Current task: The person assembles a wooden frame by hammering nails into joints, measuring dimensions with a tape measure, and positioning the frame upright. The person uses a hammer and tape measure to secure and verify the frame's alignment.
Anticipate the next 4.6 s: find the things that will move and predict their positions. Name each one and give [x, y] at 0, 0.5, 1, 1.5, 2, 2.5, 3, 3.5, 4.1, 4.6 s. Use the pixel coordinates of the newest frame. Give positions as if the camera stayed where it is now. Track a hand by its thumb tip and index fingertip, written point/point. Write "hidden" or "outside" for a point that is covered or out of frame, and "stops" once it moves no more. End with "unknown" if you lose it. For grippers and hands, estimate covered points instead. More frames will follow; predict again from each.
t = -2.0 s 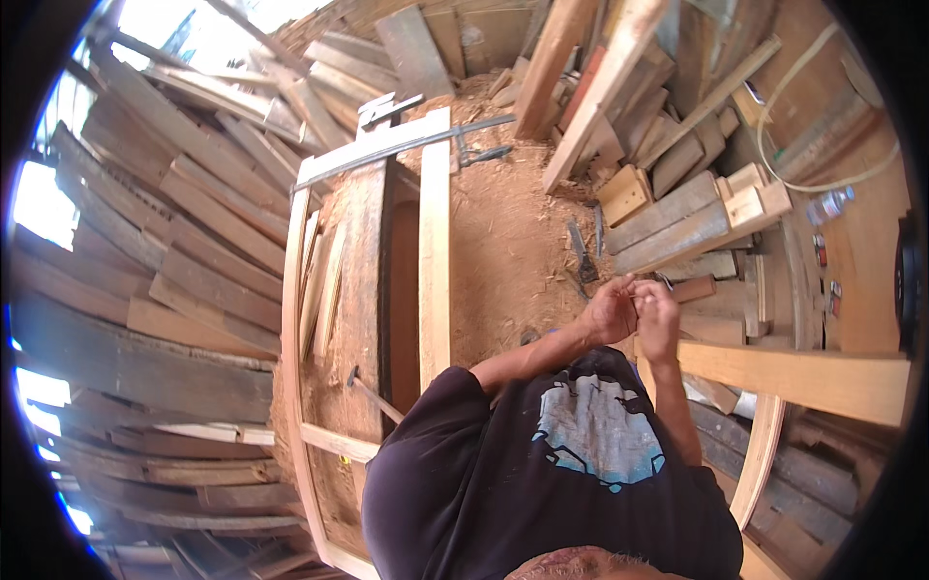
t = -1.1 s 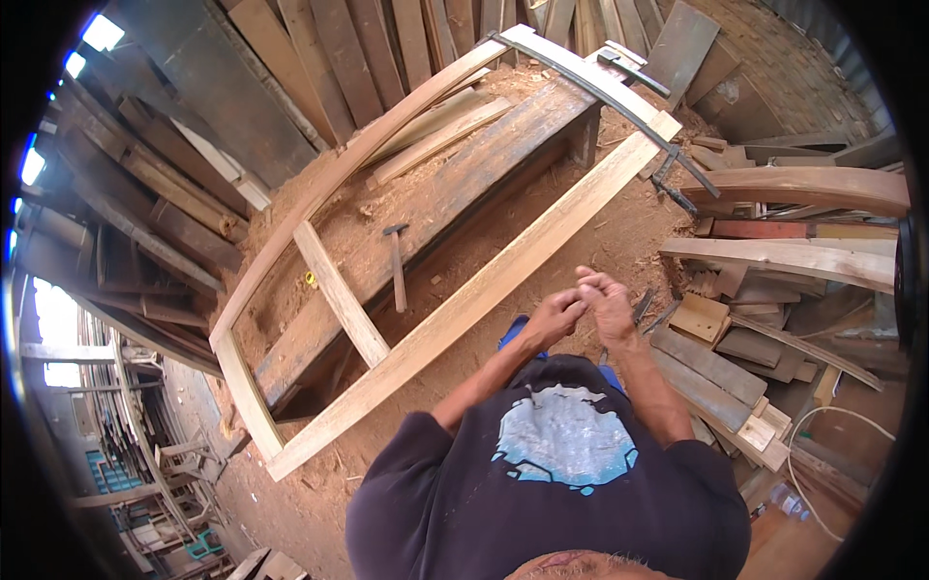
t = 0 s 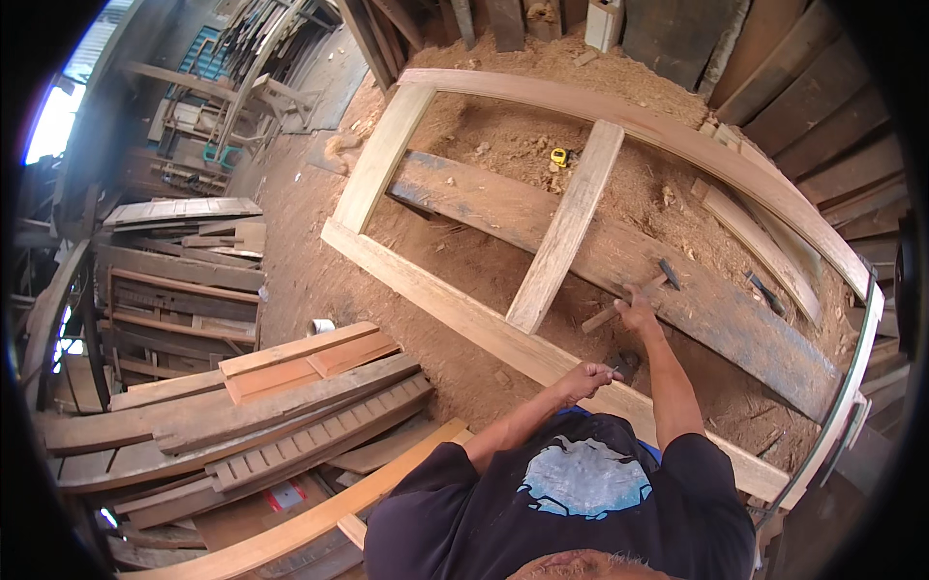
wooden-handled hammer: [634, 297] [657, 354] [727, 448] [760, 529] [768, 546] [791, 558] [787, 547] [786, 544] [792, 519] [793, 517]
small nail: hidden hidden hidden [757, 507] [769, 525] [799, 495] [796, 473] [796, 477] [796, 476] hidden
left hand: [611, 373]/[618, 379] [633, 364]/[627, 369] [700, 439]/[687, 441] [763, 485]/[751, 502] [771, 530]/[773, 521] [794, 498]/[796, 496] [796, 473]/[796, 470] [796, 478]/[796, 475] stops
right hand: [617, 301]/[624, 287] [646, 363]/[643, 370] [702, 443]/[698, 443] [756, 512]/[751, 510] [765, 530]/[763, 529] [775, 550]/[784, 552] [769, 548]/[761, 540] [768, 544]/[760, 538] [767, 522]/[775, 523] [768, 522]/[774, 522]

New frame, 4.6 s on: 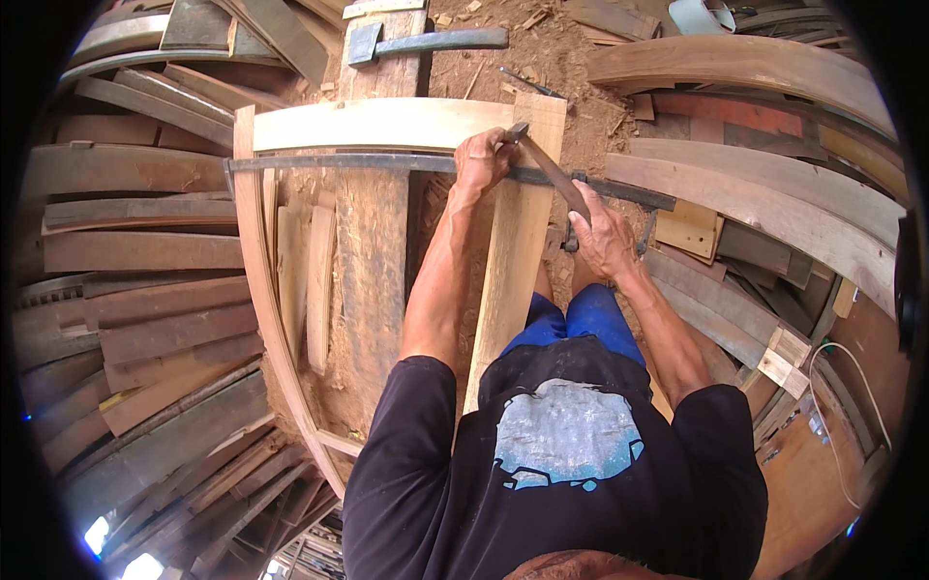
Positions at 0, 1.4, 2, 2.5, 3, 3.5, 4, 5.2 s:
wooden-handled hammer: [552, 168] [561, 154] [556, 163] [571, 164] [555, 158] [561, 166] [559, 152] [423, 144]
left hand: [511, 146]/[509, 141] [487, 143]/[491, 150] [491, 152]/[495, 158] [490, 152]/[492, 161] [490, 147]/[494, 158] [494, 149]/[492, 161] [480, 162]/[499, 180] [437, 198]/[442, 191]
right hand: [575, 214]/[580, 179] [577, 197]/[591, 192] [575, 205]/[592, 202] [572, 206]/[588, 194] [574, 200]/[592, 195] [572, 201]/[591, 196] [575, 203]/[589, 194] [439, 200]/[443, 186]

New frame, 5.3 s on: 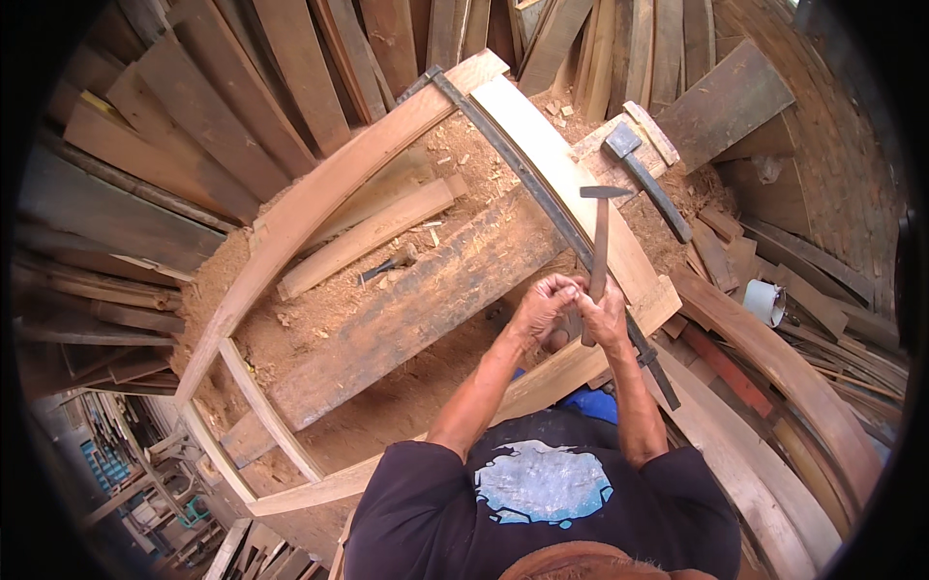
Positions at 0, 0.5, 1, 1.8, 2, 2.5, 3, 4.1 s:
wooden-handled hammer: [601, 249] [521, 130] [546, 132] [524, 105] [509, 93] [501, 88] [499, 80] [497, 91]
left hand: [573, 290]/[575, 286] [475, 149]/[473, 147] [464, 81]/[461, 81] [471, 84]/[465, 84] [471, 86]/[464, 85] [467, 85]/[463, 82] [473, 114]/[447, 113] [515, 136]/[500, 135]
right hand: [579, 292]/[584, 284] [543, 164]/[540, 135] [560, 171]/[564, 151] [540, 144]/[541, 113] [526, 121]/[522, 89] [520, 113]/[511, 85] [520, 107]/[517, 75] [521, 117]/[520, 91]

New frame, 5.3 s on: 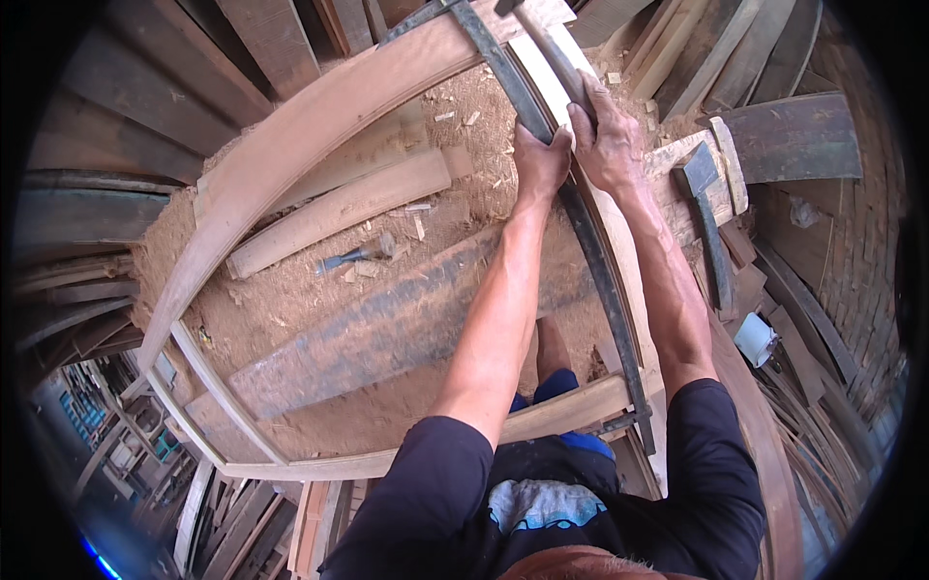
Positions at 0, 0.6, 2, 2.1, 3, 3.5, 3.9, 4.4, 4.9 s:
wooden-handled hammer: [555, 58] [638, 100] [740, 286] stops
left hand: [567, 128]/[542, 110] [568, 125]/[544, 112] [572, 399]/[573, 373] [568, 394]/[566, 368] [587, 391]/[581, 371] [578, 391]/[576, 372] [579, 390]/[575, 370] [583, 386]/[576, 361] [613, 314]/[610, 314]
right hand: [576, 111]/[585, 77] [640, 152]/[654, 131] [577, 424]/[579, 410] [574, 424]/[576, 414] [579, 432]/[585, 425] [578, 435]/[584, 431] [576, 437]/[576, 436] [576, 430]/[585, 424] [575, 428]/[583, 426]

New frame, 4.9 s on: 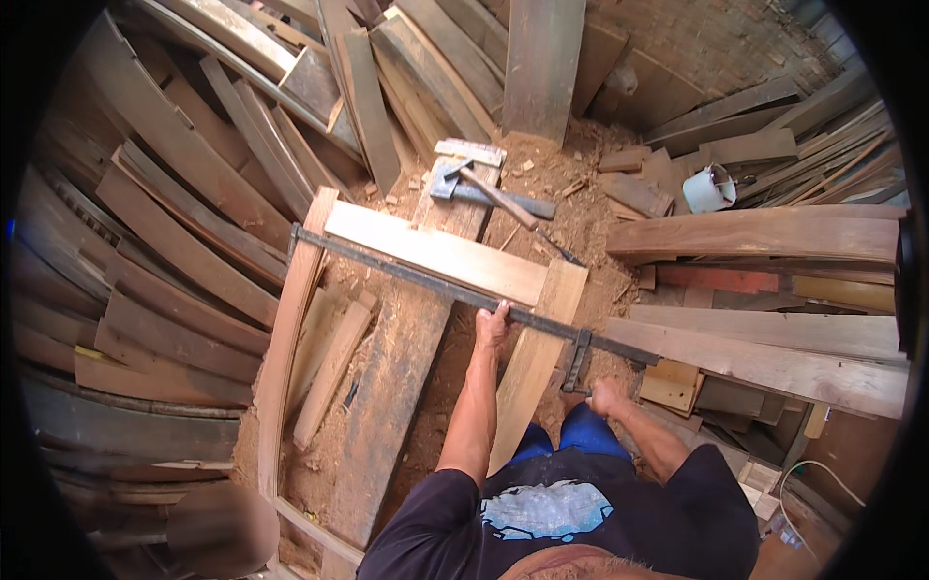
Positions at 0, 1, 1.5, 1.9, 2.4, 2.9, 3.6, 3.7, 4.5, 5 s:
long metal bar clamp: [476, 299] [476, 299] [470, 293] [471, 299] [468, 289] [473, 295] [479, 299] [478, 300] [439, 293] [426, 277]
left hand: [505, 301]/[507, 303] [511, 302]/[510, 305] [508, 300]/[510, 302] [512, 304]/[511, 304] [514, 299]/[514, 300] [509, 300]/[511, 302] [509, 301]/[508, 300] [508, 302]/[507, 300] [455, 286]/[461, 290] [439, 270]/[446, 281]
right hand: [586, 402]/[598, 396] [586, 411]/[593, 414] [587, 409]/[590, 406] [594, 401]/[602, 391] [599, 399]/[605, 382] [604, 399]/[606, 384] [597, 402]/[599, 390] [596, 399]/[601, 387] [573, 348]/[576, 336] [578, 347]/[577, 335]

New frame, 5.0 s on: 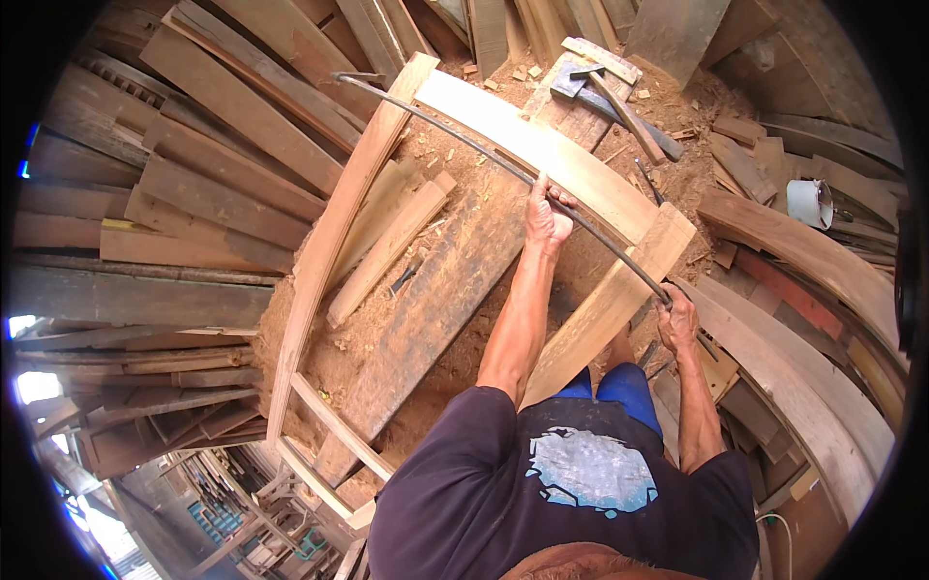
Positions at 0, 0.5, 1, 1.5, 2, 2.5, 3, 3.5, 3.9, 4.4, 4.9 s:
long metal bar clamp: [523, 175] [575, 198] [692, 211] [778, 330] [750, 356] [802, 363] [791, 319] [802, 287] [853, 283] [840, 276] [840, 276]
left hand: [541, 171]/[545, 186] [592, 207]/[617, 223] [716, 248]/[717, 262] [780, 277]/[779, 293] [772, 273]/[772, 288] [775, 259]/[777, 274] [756, 242]/[758, 243] [759, 249]/[755, 246] [716, 225]/[710, 228] [678, 239]/[674, 236] [714, 240]/[706, 235]
right hand: [660, 301]/[663, 288] [688, 359]/[695, 352] [726, 407]/[734, 408] [775, 462]/[783, 466] [783, 487]/[776, 475] [841, 482]/[845, 460] [875, 406]/[875, 397] [887, 320]/[881, 312] [892, 317]/[883, 315] [871, 318]/[866, 326] unknown

